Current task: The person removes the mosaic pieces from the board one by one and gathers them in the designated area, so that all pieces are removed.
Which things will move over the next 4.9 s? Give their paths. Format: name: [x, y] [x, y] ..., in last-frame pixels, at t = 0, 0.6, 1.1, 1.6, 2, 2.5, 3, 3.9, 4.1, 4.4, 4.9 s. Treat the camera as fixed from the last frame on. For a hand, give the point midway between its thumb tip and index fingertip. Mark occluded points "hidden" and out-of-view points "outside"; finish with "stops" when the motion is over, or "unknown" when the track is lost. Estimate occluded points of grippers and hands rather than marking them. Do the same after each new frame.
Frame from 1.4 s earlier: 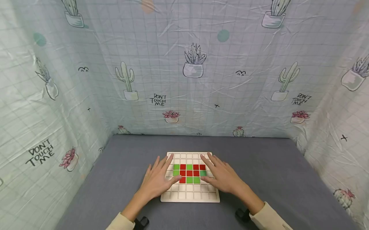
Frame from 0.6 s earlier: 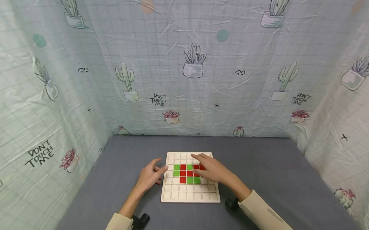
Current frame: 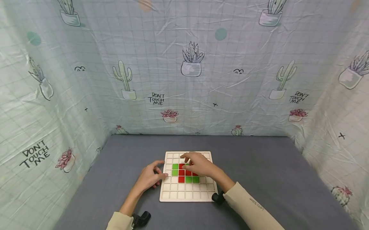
green square mosaic tile: [175, 166] [175, 166] [175, 166] [175, 166] [175, 166] [175, 166] [175, 167] [186, 161] [190, 162] [196, 161] [207, 161]
right hand: [180, 163] [176, 162] [174, 164] [173, 166] [173, 167] [173, 167] [173, 165] [184, 160] [189, 160] [195, 159] [206, 158]

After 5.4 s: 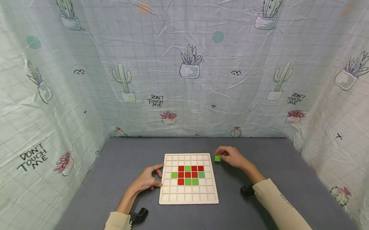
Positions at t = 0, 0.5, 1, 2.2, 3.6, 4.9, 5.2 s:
right hand: [216, 156] [221, 156] [220, 158] [222, 160] [198, 159] [178, 169] [178, 169]

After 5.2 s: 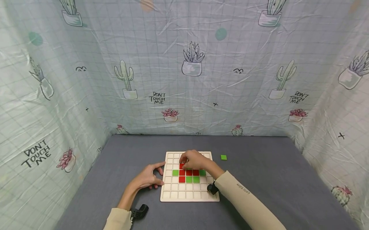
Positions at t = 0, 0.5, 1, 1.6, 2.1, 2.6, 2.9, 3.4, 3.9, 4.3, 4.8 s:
red square mosaic tile: [182, 166] [181, 167] [182, 166] [183, 165] [189, 164] [200, 161] [208, 160] [222, 156] [232, 157] stops
right hand: [180, 167] [180, 168] [181, 166] [181, 163] [188, 162] [199, 159] [207, 157] [222, 154] [231, 154] [233, 158] [232, 158]

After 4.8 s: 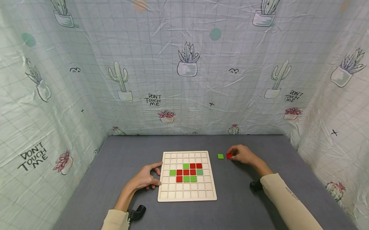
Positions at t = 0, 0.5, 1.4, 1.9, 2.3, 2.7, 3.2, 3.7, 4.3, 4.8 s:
green square mosaic tile: [172, 172] [172, 172] [172, 172] [172, 172] [172, 172] [172, 172] [172, 173] [172, 173] [174, 173] [185, 166]
right hand: [228, 157] [228, 156] [202, 159] [184, 165] [176, 169] [172, 172] [171, 175] [171, 174] [172, 171] [183, 164]

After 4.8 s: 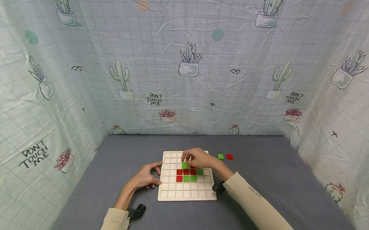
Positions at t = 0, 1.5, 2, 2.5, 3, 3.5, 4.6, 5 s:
green square mosaic tile: [184, 165] [217, 158] [229, 156] [236, 155] [238, 156] stops
right hand: [183, 163] [216, 156] [228, 154] [236, 153] [238, 155] [238, 157] [238, 155] [232, 153]

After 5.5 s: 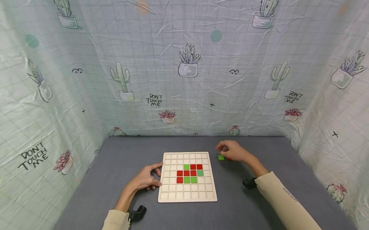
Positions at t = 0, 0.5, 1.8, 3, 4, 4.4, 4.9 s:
green square mosaic tile: [187, 167] [187, 167] [187, 167] [186, 167] [187, 167] [187, 167] [199, 162]
right hand: [218, 152] [201, 155] [185, 166] [185, 167] [186, 165] [186, 164] [197, 161]

